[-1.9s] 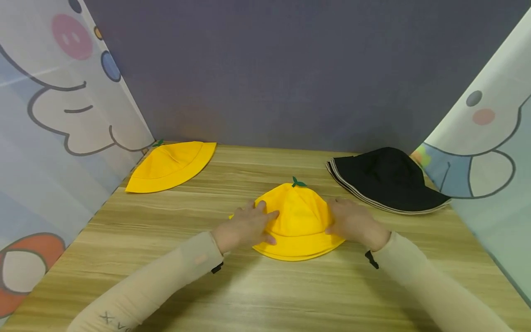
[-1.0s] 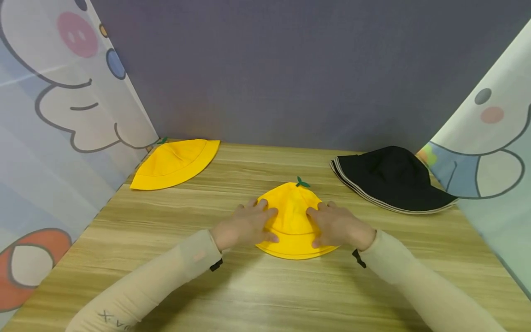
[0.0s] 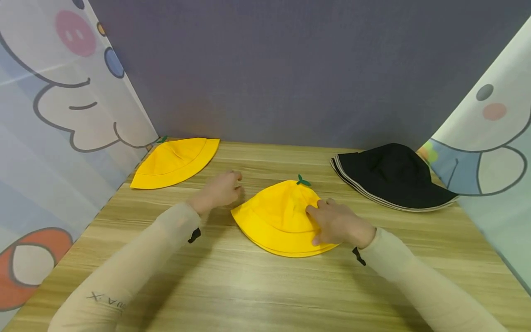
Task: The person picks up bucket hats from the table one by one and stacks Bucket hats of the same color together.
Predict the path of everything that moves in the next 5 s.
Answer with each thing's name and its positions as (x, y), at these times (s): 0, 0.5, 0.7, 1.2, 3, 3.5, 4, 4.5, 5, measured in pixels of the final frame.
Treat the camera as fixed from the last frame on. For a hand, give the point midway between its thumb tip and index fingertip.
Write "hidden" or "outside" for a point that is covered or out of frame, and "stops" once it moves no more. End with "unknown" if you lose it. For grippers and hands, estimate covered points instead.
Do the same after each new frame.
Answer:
yellow bucket hat with green sprout: (175, 162) (175, 162) (175, 162) (179, 160) (189, 165) (201, 166) (212, 168) (223, 171) (228, 175)
left hand: (240, 184) (203, 161) (185, 152) (144, 163) (147, 173) (160, 171) unknown

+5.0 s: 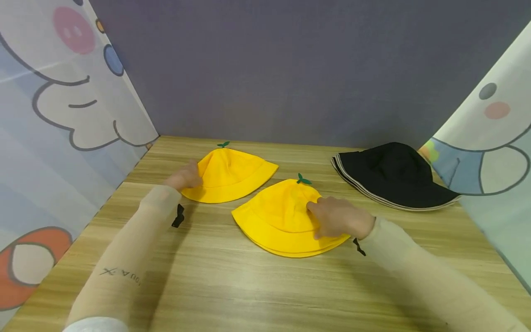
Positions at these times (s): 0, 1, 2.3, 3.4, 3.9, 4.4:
yellow bucket hat with green sprout: (228, 174) (231, 176) (231, 177) (233, 174) (228, 164) (240, 164)
left hand: (191, 175) (195, 176) (196, 171) (197, 172) (190, 159) (198, 153)
right hand: (313, 229) (274, 174) (263, 165) (257, 159) (259, 156) (275, 157)

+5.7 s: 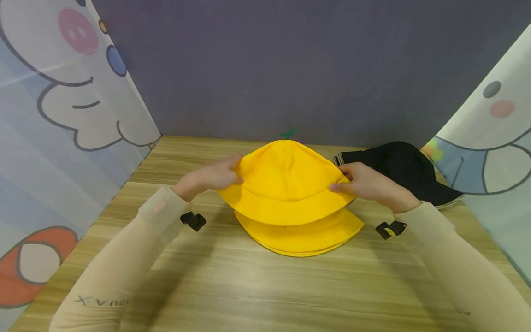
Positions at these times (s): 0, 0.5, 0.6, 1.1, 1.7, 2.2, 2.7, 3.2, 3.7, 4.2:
yellow bucket hat with green sprout: hidden (298, 196) (299, 199) (299, 207) (297, 210) (296, 210) (294, 211) (295, 211) (290, 209) (273, 196)
stack of yellow bucket hats: (298, 234) (298, 234) (298, 234) (298, 234) (298, 234) (298, 234) (298, 234) (298, 234) (291, 241) (276, 226)

